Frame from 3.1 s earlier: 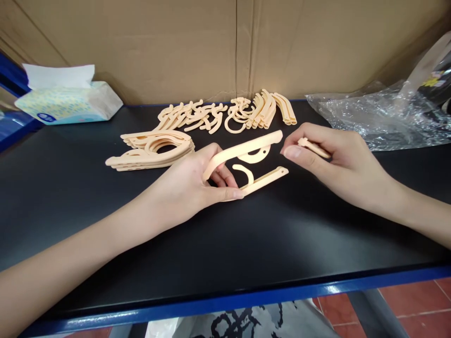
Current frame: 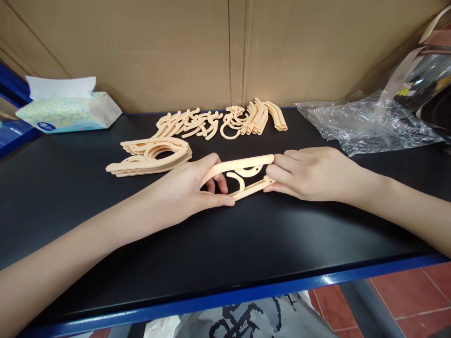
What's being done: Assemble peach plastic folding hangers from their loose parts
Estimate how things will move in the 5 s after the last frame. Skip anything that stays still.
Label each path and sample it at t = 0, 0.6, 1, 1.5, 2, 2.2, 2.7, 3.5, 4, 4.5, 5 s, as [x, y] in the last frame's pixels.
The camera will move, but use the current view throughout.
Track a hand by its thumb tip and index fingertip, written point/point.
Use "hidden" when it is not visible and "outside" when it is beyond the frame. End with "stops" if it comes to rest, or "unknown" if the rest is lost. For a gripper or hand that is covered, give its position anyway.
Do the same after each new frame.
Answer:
peach folding hanger body: [236, 176] [236, 177] [236, 180] [238, 186] [238, 190] [241, 192] [237, 181] [242, 183] [250, 190] [231, 172] [229, 169]
small peach hanger end piece: [271, 180] [275, 184] [281, 183] [285, 193] [281, 200] [294, 192] [285, 196] [312, 180] [281, 218] [265, 163] [280, 185]
left hand: [243, 199]/[217, 188] [244, 200]/[219, 188] [236, 199]/[218, 190] [239, 203]/[223, 194] [238, 206]/[228, 196] [240, 208]/[230, 198] [241, 206]/[221, 185] [250, 207]/[228, 185] [259, 218]/[237, 193] [247, 197]/[226, 165] [233, 173]/[216, 166]
right hand: [266, 188]/[280, 178] [266, 192]/[283, 182] [267, 190]/[278, 182] [267, 206]/[284, 194] [264, 212]/[286, 202] [264, 216]/[284, 204] [266, 202]/[275, 196] [265, 195]/[292, 192] [260, 255]/[278, 217] [265, 169]/[260, 169] [264, 213]/[265, 186]

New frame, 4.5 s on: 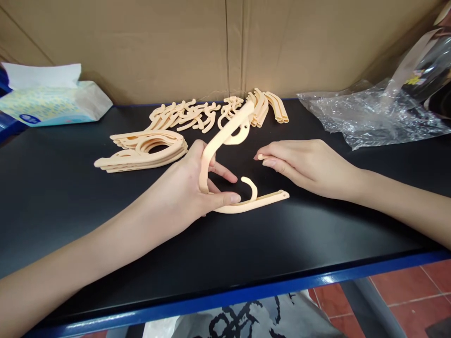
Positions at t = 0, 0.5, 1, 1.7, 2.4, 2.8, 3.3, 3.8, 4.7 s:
peach folding hanger body: [229, 167] [226, 164] [234, 169] [233, 168] [233, 168] [234, 169] [235, 170] [236, 173] [240, 177]
small peach hanger end piece: [265, 158] [281, 181] [280, 169] [285, 155] [285, 155] [284, 158] [283, 161] [280, 165] [278, 166]
left hand: [245, 194]/[224, 160] [230, 168]/[212, 160] [251, 198]/[233, 166] [250, 190]/[237, 176] [252, 191]/[242, 175] [251, 189]/[245, 170] [247, 196]/[241, 177] [251, 194]/[246, 182] [253, 199]/[241, 189]
right hand: [265, 164]/[260, 164] [264, 211]/[265, 182] [259, 192]/[268, 175] [262, 178]/[275, 164] [262, 180]/[279, 169] [264, 191]/[280, 171] [266, 195]/[279, 171] [267, 193]/[277, 173] [262, 192]/[278, 176]

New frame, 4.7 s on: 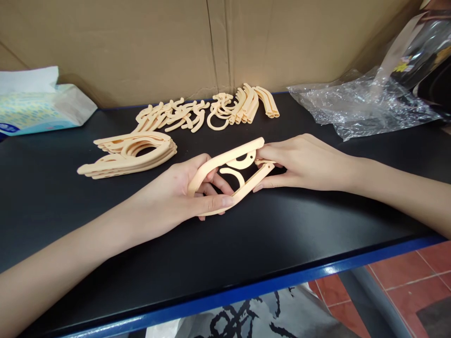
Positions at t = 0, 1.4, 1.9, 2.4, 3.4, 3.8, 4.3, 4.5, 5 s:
left hand: [242, 198]/[231, 188] [245, 197]/[226, 191] [241, 194]/[225, 193] [239, 193]/[224, 194] [236, 195]/[218, 197] stops

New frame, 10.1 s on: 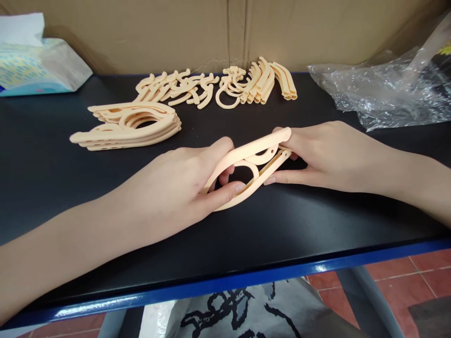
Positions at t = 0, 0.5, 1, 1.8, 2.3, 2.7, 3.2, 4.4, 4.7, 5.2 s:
peach folding hanger body: [245, 167] [245, 167] [245, 167] [246, 167] [245, 166] [246, 166] [250, 175] [239, 167] [238, 164] [236, 164]
small peach hanger end piece: [285, 148] [285, 147] [285, 148] [286, 147] [285, 148] [286, 147] [298, 158] [301, 141] [299, 141] [294, 149]
left hand: [242, 184]/[220, 180] [240, 183]/[216, 178] [236, 182]/[215, 180] [242, 184]/[216, 181] [238, 183]/[215, 180] [239, 184]/[213, 180] [242, 173]/[218, 180] [230, 162]/[207, 170] [229, 159]/[206, 167] [228, 159]/[205, 165]
right hand: [266, 183]/[268, 156] [266, 183]/[266, 154] [265, 182]/[266, 154] [266, 181]/[273, 158] [266, 183]/[278, 159] [265, 183]/[277, 159] [269, 199]/[276, 169] [280, 157]/[287, 148] [277, 160]/[288, 146] [271, 179]/[286, 152]

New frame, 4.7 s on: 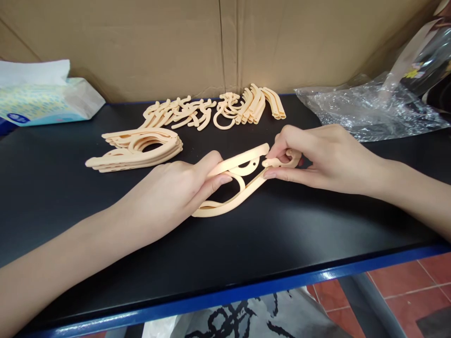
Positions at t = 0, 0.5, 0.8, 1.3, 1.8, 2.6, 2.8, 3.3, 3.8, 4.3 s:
peach folding hanger body: [234, 181] [233, 181] [233, 179] [232, 179] [231, 181] [232, 183] [231, 180] [229, 183] [227, 175] [227, 174]
small peach hanger end piece: [286, 161] [283, 166] [281, 160] [281, 170] [279, 180] [283, 183] [275, 181] [321, 175] [292, 173] [291, 165]
left hand: [226, 177]/[206, 185] [225, 177]/[205, 183] [225, 177]/[205, 183] [224, 175]/[204, 181] [223, 174]/[206, 180] [226, 176]/[206, 183] [224, 175]/[203, 182] [220, 168]/[202, 178] [217, 159]/[201, 172] [215, 153]/[204, 177]
right hand: [268, 177]/[277, 164] [264, 194]/[277, 169] [262, 187]/[276, 165] [264, 189]/[280, 173] [263, 194]/[284, 180] [264, 198]/[286, 188] [264, 187]/[286, 184] [268, 206]/[284, 193] [268, 178]/[269, 175] [265, 165]/[272, 153]

